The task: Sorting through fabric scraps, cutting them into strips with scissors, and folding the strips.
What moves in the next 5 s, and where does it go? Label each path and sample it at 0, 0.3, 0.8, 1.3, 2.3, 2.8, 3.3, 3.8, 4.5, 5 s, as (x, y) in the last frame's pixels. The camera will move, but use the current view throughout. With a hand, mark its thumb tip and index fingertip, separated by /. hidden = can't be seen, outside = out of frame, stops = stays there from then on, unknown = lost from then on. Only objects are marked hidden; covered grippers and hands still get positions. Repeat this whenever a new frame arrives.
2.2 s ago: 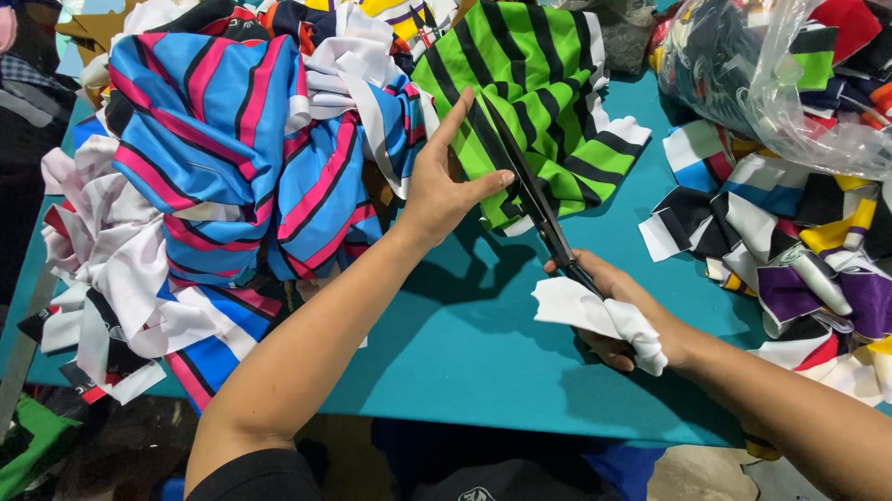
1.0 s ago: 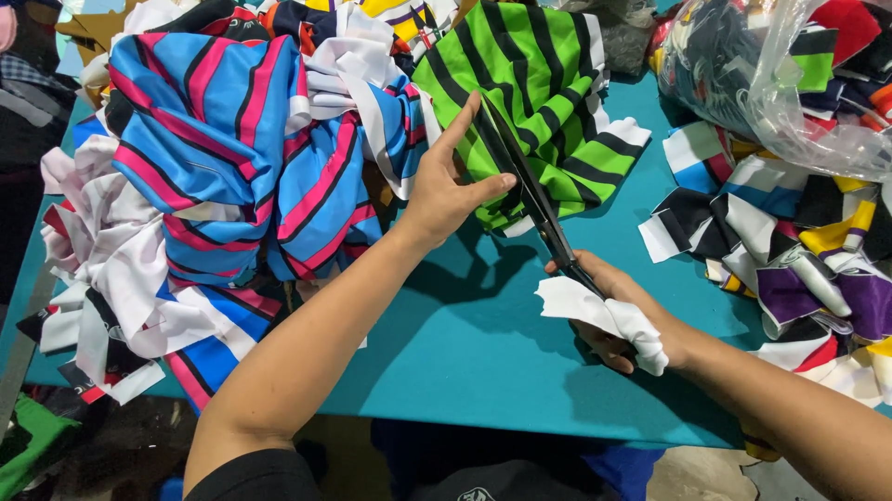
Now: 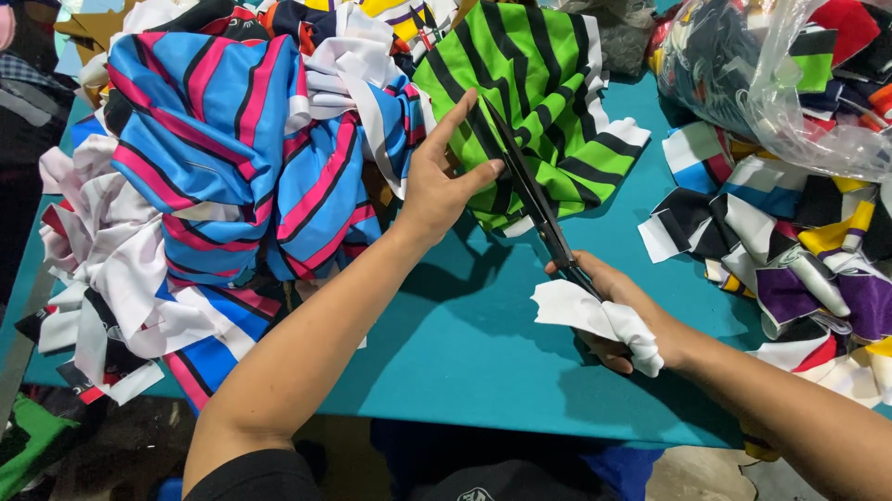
left hand: (500, 161)/(472, 93) (512, 172)/(474, 93) (515, 176)/(476, 94) (498, 157)/(475, 96) (514, 179)/(476, 95) (501, 160)/(476, 96) (504, 169)/(480, 92) (507, 176)/(477, 93) (491, 149)/(475, 94) (501, 168)/(475, 93)
right hand: (564, 311)/(543, 272) (566, 309)/(544, 273) (568, 324)/(542, 277) (565, 315)/(542, 274) (566, 315)/(543, 273) (566, 329)/(541, 276) (570, 311)/(544, 272) (570, 307)/(545, 273) (566, 328)/(540, 275) (569, 319)/(542, 277)

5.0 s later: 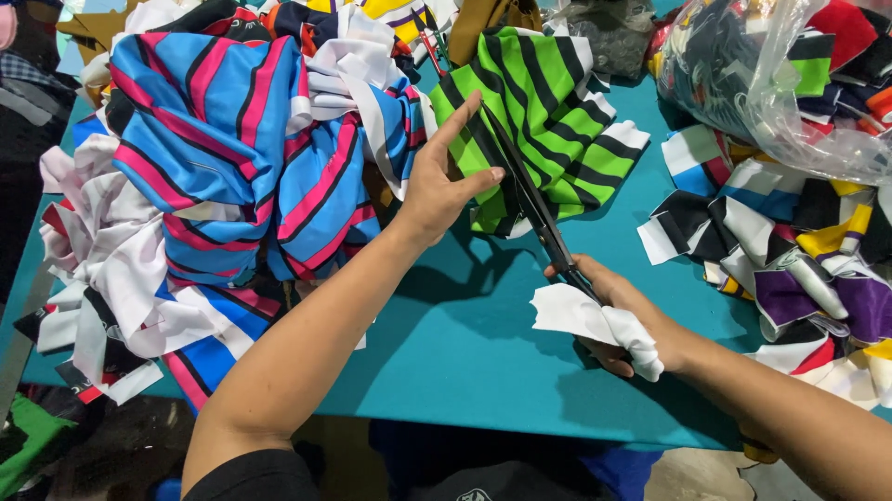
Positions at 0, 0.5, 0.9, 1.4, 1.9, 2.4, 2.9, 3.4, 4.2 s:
left hand: (502, 170)/(477, 95) (502, 170)/(475, 95) (490, 154)/(475, 95) (508, 171)/(475, 93) (490, 151)/(475, 94) (505, 173)/(478, 92) (501, 169)/(477, 93) (503, 171)/(476, 88) (498, 179)/(469, 87)
right hand: (569, 321)/(543, 278) (576, 347)/(540, 280) (569, 334)/(540, 278) (568, 324)/(543, 280) (575, 354)/(542, 279) (569, 317)/(543, 278) (569, 340)/(540, 280) (563, 329)/(537, 276) (569, 326)/(543, 272)

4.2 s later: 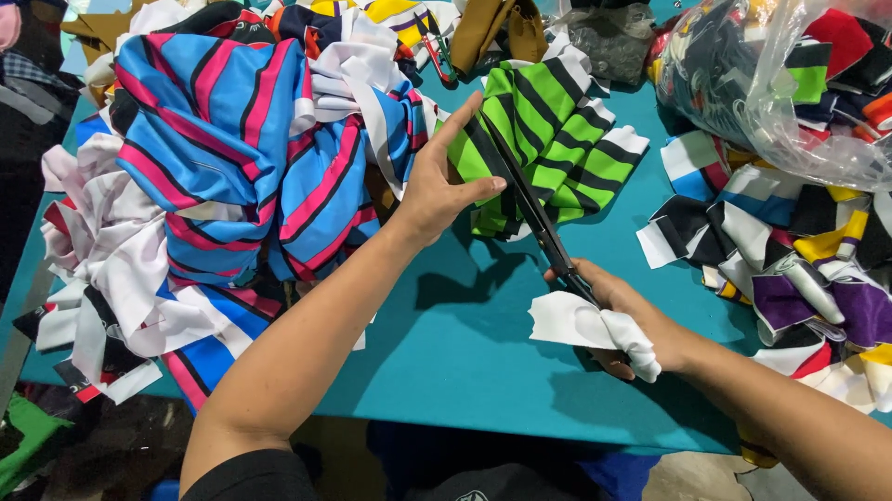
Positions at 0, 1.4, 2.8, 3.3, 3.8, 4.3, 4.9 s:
right hand: (569, 328)/(544, 275) (565, 319)/(541, 284) (566, 337)/(536, 284) (571, 333)/(542, 284) (569, 330)/(541, 284) (568, 324)/(542, 284) (585, 360)/(539, 281)

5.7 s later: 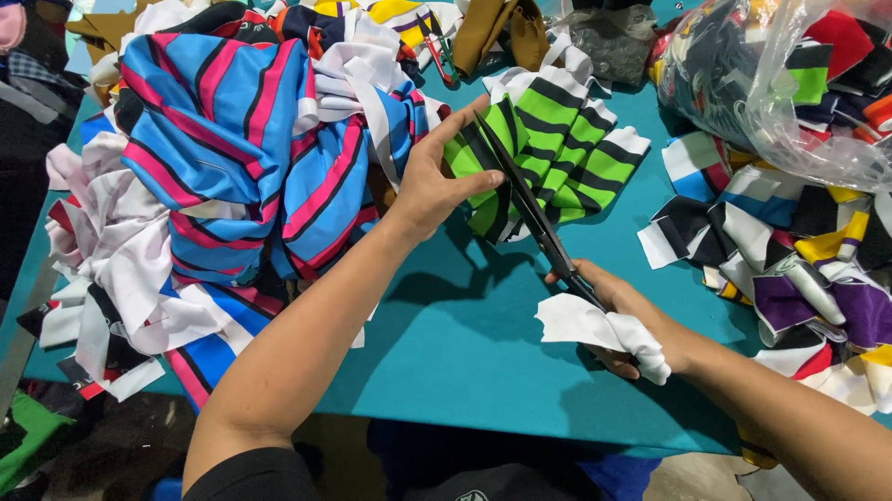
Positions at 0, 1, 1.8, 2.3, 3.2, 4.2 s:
left hand: (505, 177)/(484, 99) (508, 200)/(476, 95) (505, 175)/(480, 95) (511, 185)/(482, 97) (492, 143)/(484, 134) (496, 144)/(493, 151)
right hand: (578, 352)/(540, 278) (574, 342)/(542, 275) (553, 337)/(532, 282) (561, 334)/(536, 294) (571, 356)/(544, 312) (572, 336)/(543, 282)

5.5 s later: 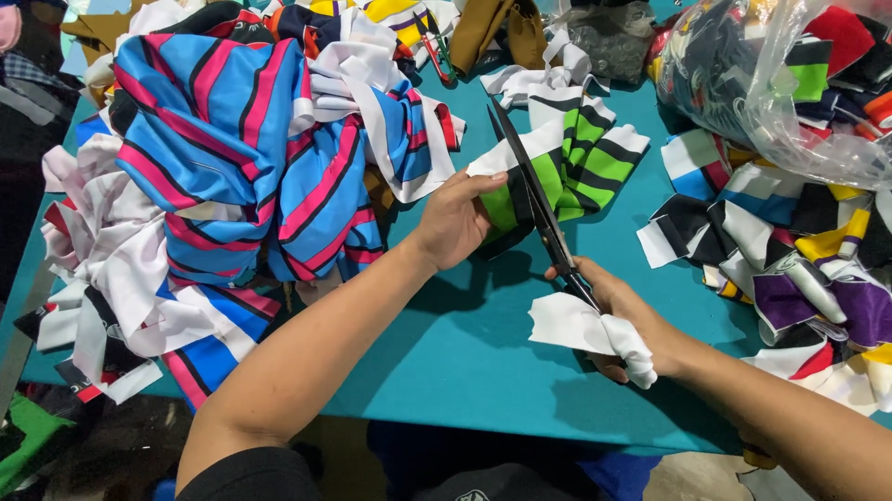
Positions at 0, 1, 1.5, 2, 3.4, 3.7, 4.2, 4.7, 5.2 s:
large black scissors with cloth-wrapped handle: (555, 241) (585, 224) (630, 196) (655, 228) stops
green and black striped fabric: (574, 150) (581, 169) stops
green and black fabric strip: hidden (513, 218) (542, 236) (504, 254) (517, 285) (521, 283) (522, 282) (547, 279) (578, 249)
left hand: (511, 168)/(514, 176) (528, 201)/(537, 196) (551, 259)/(538, 251) (541, 313)/(544, 292) (551, 260)/(580, 235) (537, 257)/(569, 239) (541, 259)/(567, 244) (593, 244)/(600, 230) (534, 161)/(525, 186)
right hand: (576, 314)/(551, 272) (601, 300)/(581, 224) (659, 255)/(644, 192) (652, 322)/(655, 263) (648, 257)/(615, 192) (665, 240)/(643, 193) (673, 267)/(642, 234) (572, 288)/(582, 213) (621, 321)/(582, 293)

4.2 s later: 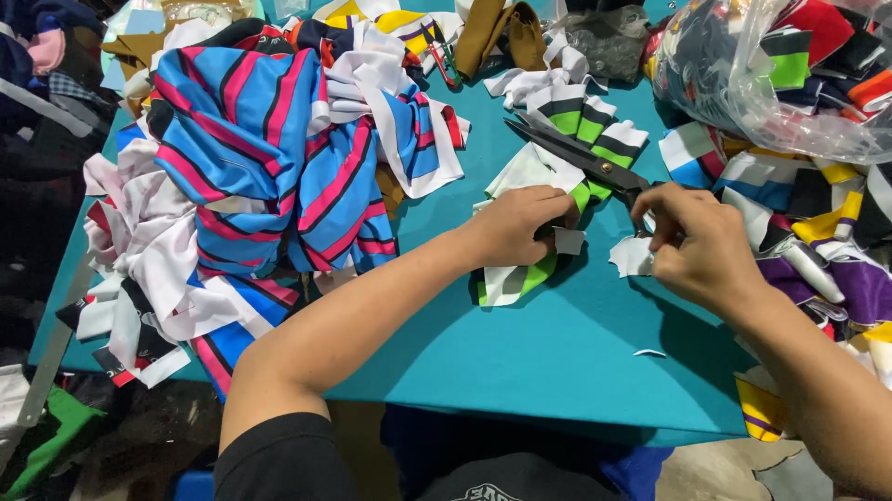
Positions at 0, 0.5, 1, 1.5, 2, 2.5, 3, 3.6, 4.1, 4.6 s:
green and black fabric strip: (527, 267) (548, 259) (576, 228) (644, 210) (696, 168) (606, 255) (618, 228) (599, 247) (608, 223) (591, 228)
left hand: (545, 245)/(568, 230) (590, 224)/(596, 210) (532, 147)/(525, 173) (515, 133)/(503, 116) (576, 253)/(592, 251) (605, 247)/(617, 229) (568, 227)/(594, 187) (610, 258)/(614, 228) (584, 213)/(603, 187) (522, 211)/(544, 183)
right hand: (671, 247)/(639, 217) (573, 268)/(580, 197) (617, 292)/(581, 269) (676, 225)/(642, 200) (717, 159)/(718, 108) (630, 250)/(596, 219) (646, 243)/(609, 219) (612, 269)/(591, 233) (605, 272)/(612, 274) (607, 244)/(604, 227)

